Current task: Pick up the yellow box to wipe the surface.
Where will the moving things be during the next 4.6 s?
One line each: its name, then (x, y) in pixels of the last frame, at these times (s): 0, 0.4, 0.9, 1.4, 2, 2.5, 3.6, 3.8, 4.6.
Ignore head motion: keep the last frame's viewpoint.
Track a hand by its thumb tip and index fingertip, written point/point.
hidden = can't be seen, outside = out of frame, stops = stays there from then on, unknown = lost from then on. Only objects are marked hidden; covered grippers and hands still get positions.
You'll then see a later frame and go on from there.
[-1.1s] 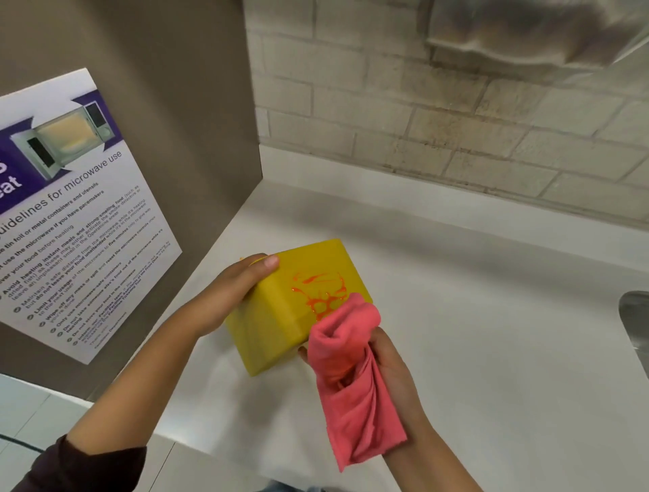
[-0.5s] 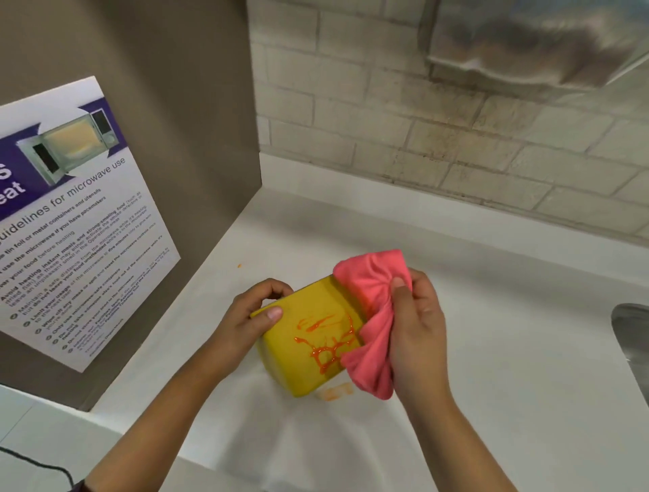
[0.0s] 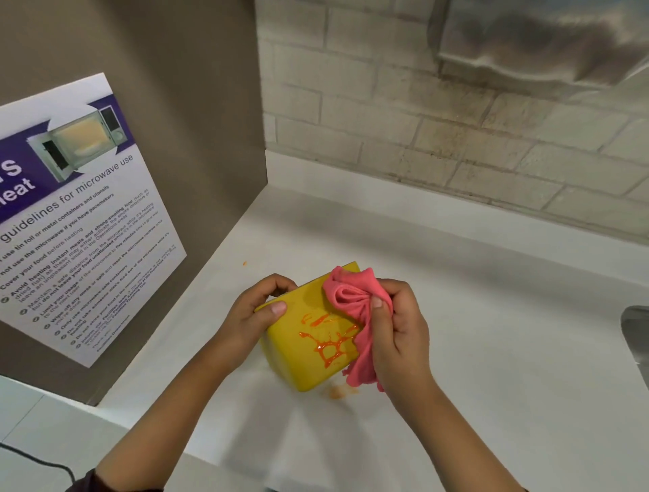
yellow tissue box: (312, 328) (312, 325) (314, 330) (311, 326) (309, 324) (314, 324) (321, 311) (321, 307) (314, 304)
stained pink cloth: (361, 314) (343, 320) (333, 322) (330, 316) (329, 309) (357, 311) (327, 340) (329, 356) (414, 377)
left hand: (285, 302)/(298, 297) (281, 296)/(296, 299) (283, 297)/(300, 298) (279, 292)/(299, 296) (280, 289)/(298, 296) (283, 292)/(297, 297) (279, 289)/(291, 293) (279, 282)/(288, 289) (268, 281)/(296, 279)
right hand: (374, 291)/(357, 280) (358, 306)/(340, 297) (347, 305)/(327, 294) (336, 294)/(320, 284) (339, 285)/(324, 277) (375, 286)/(362, 280) (337, 322)/(320, 321) (339, 339)/(325, 342) (418, 343)/(407, 346)

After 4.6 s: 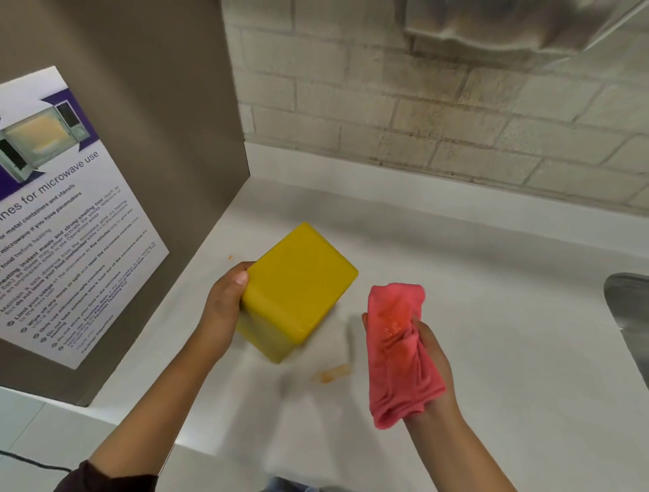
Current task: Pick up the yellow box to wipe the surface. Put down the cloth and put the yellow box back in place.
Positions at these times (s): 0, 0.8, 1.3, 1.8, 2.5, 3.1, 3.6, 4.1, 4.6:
stained pink cloth: (398, 355) (404, 361) (399, 371) (368, 382) (398, 385) (413, 390) (591, 452) outside outside
left hand: (245, 270)/(274, 266) (265, 248)/(286, 257) (248, 311)/(280, 287) (280, 295)/(280, 291) (330, 330)/(291, 299) (353, 325)/(357, 305) (487, 369)/(510, 362) (560, 419)/(581, 420) (469, 385)/(495, 388)
right hand: (400, 322)/(390, 326) (395, 312)/(381, 319) (371, 325)/(353, 326) (339, 348)/(326, 353) (392, 349)/(373, 346) (433, 358)/(409, 346) (604, 421)/(580, 406) outside (592, 398)/(581, 382)

